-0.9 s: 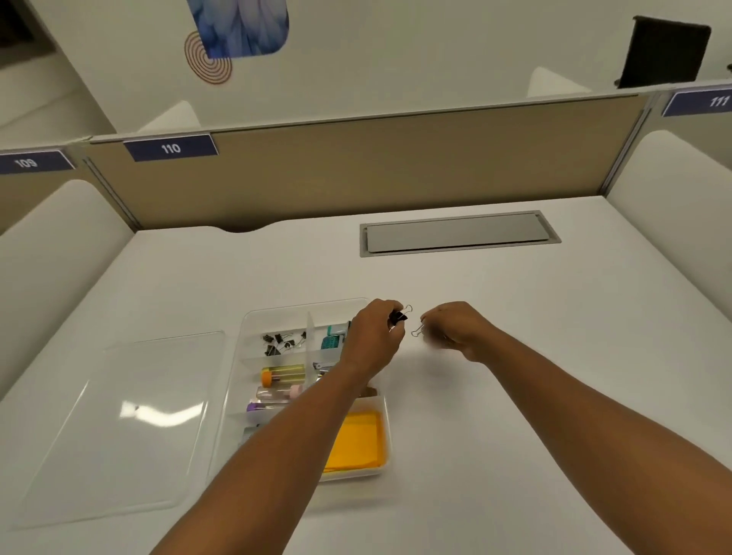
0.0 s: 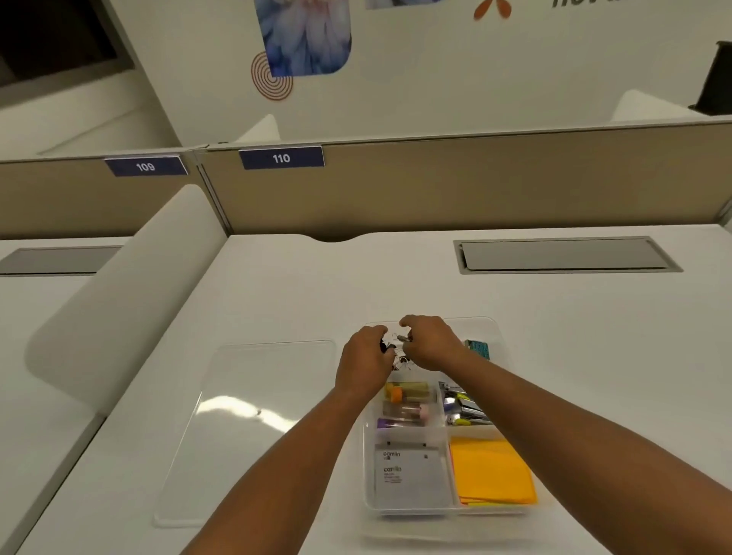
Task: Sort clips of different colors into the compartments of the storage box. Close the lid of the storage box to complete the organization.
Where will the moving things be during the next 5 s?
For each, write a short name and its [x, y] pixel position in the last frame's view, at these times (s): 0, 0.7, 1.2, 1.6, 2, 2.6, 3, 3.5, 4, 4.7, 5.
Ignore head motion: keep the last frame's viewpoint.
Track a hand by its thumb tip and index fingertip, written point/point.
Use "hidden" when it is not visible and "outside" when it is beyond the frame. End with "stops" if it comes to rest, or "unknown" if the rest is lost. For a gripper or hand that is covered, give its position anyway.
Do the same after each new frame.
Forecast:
clear plastic lid: [252, 423] [252, 423] [252, 423] [252, 423] [260, 447] [251, 338] [269, 322] [387, 343] [441, 396] [445, 395] [439, 398]
left hand: [393, 346]/[386, 326] [391, 357]/[389, 346] [340, 453]/[345, 433] [326, 504]/[317, 499] [293, 517]/[291, 533] [195, 492]/[184, 505] [121, 469]/[133, 487] [277, 466]/[259, 433] [362, 483]/[361, 465] [375, 470]/[366, 469] [372, 471]/[365, 475]
right hand: [407, 344]/[402, 321] [411, 354]/[405, 340] [405, 420]/[394, 405] [408, 464]/[395, 446] [395, 493]/[383, 472] [322, 499]/[311, 470] [367, 412]/[368, 423] [516, 448]/[510, 457] [558, 487]/[548, 496] [551, 478]/[550, 477] [537, 478]/[544, 489]

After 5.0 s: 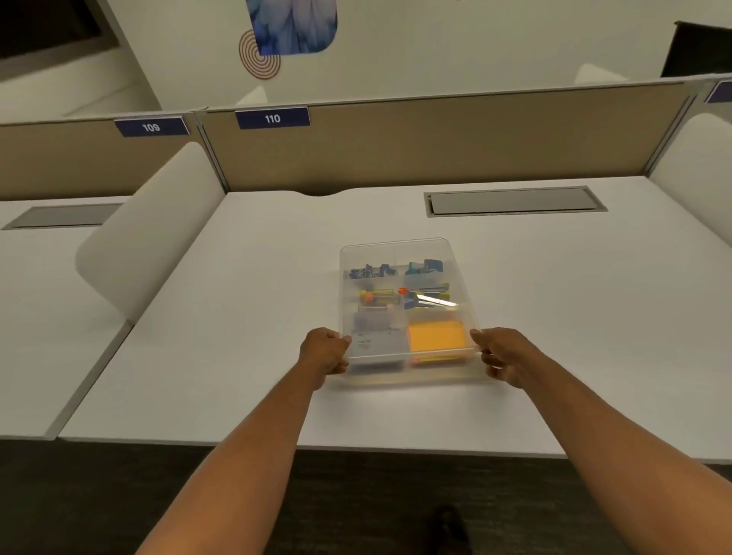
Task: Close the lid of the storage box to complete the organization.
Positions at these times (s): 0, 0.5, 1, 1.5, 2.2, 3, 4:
left hand: [348, 337]/[342, 342] [345, 300]/[345, 317] [349, 295]/[348, 300] [351, 295]/[344, 289] [348, 240]/[348, 251] [340, 270]/[342, 283] [349, 342]/[343, 347]
right hand: [468, 338]/[474, 345] [466, 290]/[471, 294] [460, 282]/[461, 291] [458, 277]/[463, 280] [446, 233]/[449, 247] [458, 273]/[458, 279] [474, 318]/[471, 323]

